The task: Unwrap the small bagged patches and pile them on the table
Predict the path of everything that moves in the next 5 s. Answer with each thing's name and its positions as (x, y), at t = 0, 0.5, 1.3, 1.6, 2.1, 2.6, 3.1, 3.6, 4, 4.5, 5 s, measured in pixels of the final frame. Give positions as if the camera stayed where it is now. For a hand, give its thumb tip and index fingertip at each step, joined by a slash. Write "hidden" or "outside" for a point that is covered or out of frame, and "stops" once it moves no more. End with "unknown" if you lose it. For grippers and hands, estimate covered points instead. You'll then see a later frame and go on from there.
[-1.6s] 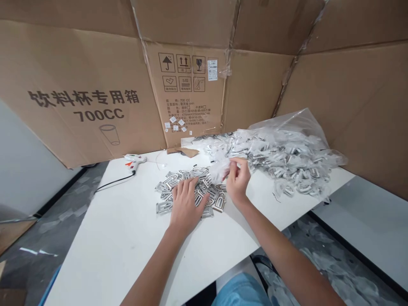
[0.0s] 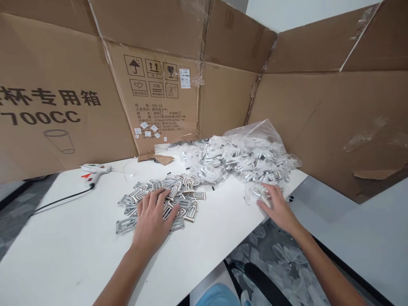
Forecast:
small clear patch bag: (258, 194) (233, 179) (162, 212) (165, 209) (160, 209) (170, 200) (177, 198) (183, 205) (183, 204) (185, 204) (199, 192)
left hand: (176, 205)/(172, 193) (174, 206)/(169, 195) (158, 215)/(162, 204) (167, 206)/(166, 200) (165, 205)/(167, 201) (171, 205)/(167, 197) (176, 208)/(173, 201) (173, 207)/(174, 206) (171, 207)/(172, 206) (178, 213)/(175, 208) (177, 213)/(175, 206)
right hand: (261, 200)/(260, 187) (232, 182)/(233, 179) (164, 206)/(157, 206) (167, 197)/(165, 201) (166, 200)/(161, 201) (179, 189)/(177, 192) (183, 185)/(183, 185) (183, 197)/(182, 198) (188, 198)/(189, 198) (187, 202)/(195, 206) (202, 184)/(207, 187)

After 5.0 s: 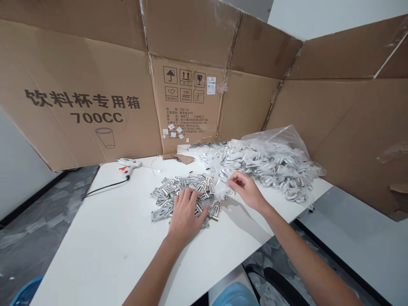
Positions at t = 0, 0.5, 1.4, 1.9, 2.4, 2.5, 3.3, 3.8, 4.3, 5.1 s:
small clear patch bag: (222, 188) (239, 181) (213, 206) (206, 200) (224, 188) (230, 184) (286, 219) hidden hidden hidden
small clear patch bag: hidden hidden hidden hidden hidden hidden hidden (296, 193) (294, 194) (282, 200)
left hand: (205, 204)/(203, 198) (206, 204)/(202, 194) (209, 212)/(211, 206) (201, 199)/(202, 208) (207, 201)/(209, 203) (207, 201)/(209, 203) (209, 202)/(210, 208) stops
right hand: (229, 179)/(232, 183) (242, 170)/(243, 170) (220, 186)/(216, 188) (214, 212)/(211, 202) (237, 178)/(235, 185) (240, 175)/(239, 180) (306, 205)/(304, 206) (313, 220)/(310, 222) (284, 194)/(293, 190) (276, 193)/(288, 191)

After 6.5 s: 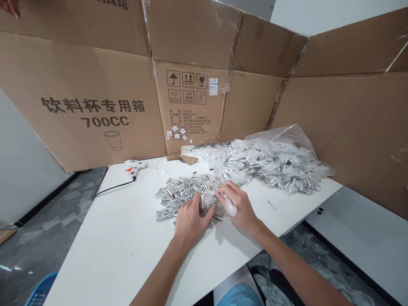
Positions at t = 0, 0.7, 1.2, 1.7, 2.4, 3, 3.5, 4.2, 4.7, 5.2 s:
small clear patch bag: (210, 201) (232, 183) (300, 223) hidden hidden hidden hidden hidden hidden hidden
small clear patch bag: (230, 206) (260, 183) (330, 227) (289, 220) (227, 208) (218, 201) (216, 191) (226, 195) hidden hidden
left hand: (211, 206)/(204, 204) (211, 203)/(206, 203) (211, 204)/(209, 205) (213, 205)/(210, 206) (227, 220)/(219, 215) (210, 196)/(209, 200) (209, 194)/(207, 199) (216, 203)/(215, 208) (221, 212)/(221, 217) (219, 209)/(218, 215)
right hand: (222, 192)/(218, 195) (244, 174)/(244, 178) (308, 212)/(309, 214) unknown

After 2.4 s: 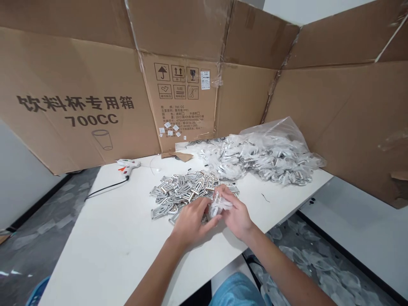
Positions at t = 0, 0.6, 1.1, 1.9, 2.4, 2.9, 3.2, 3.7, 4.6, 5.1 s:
small clear patch bag: (220, 204) (211, 197) (209, 188) (218, 191) hidden hidden hidden hidden hidden hidden
small clear patch bag: hidden hidden hidden hidden hidden hidden (262, 174) (257, 182) (258, 173) (208, 193)
small clear patch bag: hidden hidden hidden hidden hidden hidden hidden hidden (268, 173) (254, 176)
small clear patch bag: hidden hidden hidden hidden hidden hidden hidden hidden (279, 173) (261, 182)
left hand: (219, 215)/(212, 211) (202, 193)/(202, 197) (202, 191)/(200, 196) (209, 199)/(208, 204) (214, 208)/(214, 212) (212, 205)/(211, 211) (211, 205)/(210, 210) (213, 207)/(212, 212) (212, 207)/(213, 210) (213, 201)/(209, 195)
right hand: (223, 191)/(223, 197) (222, 190)/(214, 189) (216, 191)/(218, 194) (222, 172)/(228, 180) unknown

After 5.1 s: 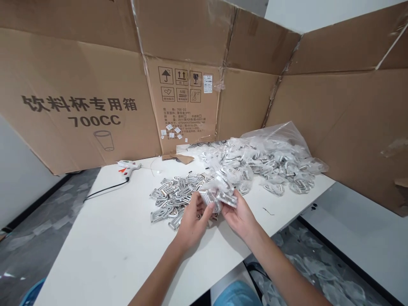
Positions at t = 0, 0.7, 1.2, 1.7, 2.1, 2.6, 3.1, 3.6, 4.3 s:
small clear patch bag: (210, 196) (206, 194) (212, 201) (197, 184) (183, 180) (188, 201) (195, 210) (200, 217) (196, 208)
small clear patch bag: (256, 180) (232, 185) (232, 186) (232, 188) (225, 193) (215, 200) (211, 199) (209, 220) (212, 207)
small clear patch bag: (263, 186) (234, 200) (234, 202) (235, 205) (234, 213) (227, 215) (221, 212) (223, 233) (228, 227)
left hand: (214, 205)/(210, 199) (196, 191)/(195, 199) (210, 211)/(211, 202) (193, 193)/(193, 196) (176, 186)/(175, 184) (189, 198)/(190, 197) (202, 200)/(205, 202) (205, 207)/(207, 209) (208, 203)/(207, 202)

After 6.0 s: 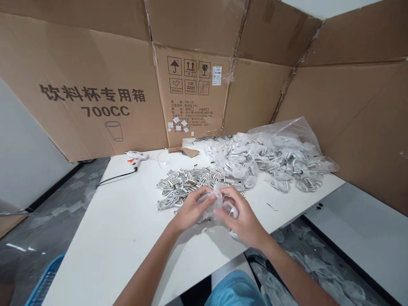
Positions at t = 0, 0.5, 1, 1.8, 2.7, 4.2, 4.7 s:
small clear patch bag: (207, 202) (288, 207) hidden hidden hidden hidden hidden
small clear patch bag: (217, 199) (296, 208) hidden hidden hidden hidden hidden
small clear patch bag: (232, 212) (311, 217) (328, 236) (210, 182) (206, 177) (208, 184) (271, 187)
left hand: (218, 196)/(218, 198) (220, 199)/(228, 197) (221, 198)/(219, 200) (204, 180)/(203, 191) (202, 183)/(194, 186) (202, 188)/(203, 188) (208, 197)/(210, 192)
right hand: (214, 211)/(217, 198) (299, 212)/(304, 215) (332, 208)/(333, 211) (204, 196)/(212, 191) (208, 192)/(207, 185) (210, 173)/(206, 179) (294, 177)/(288, 178)

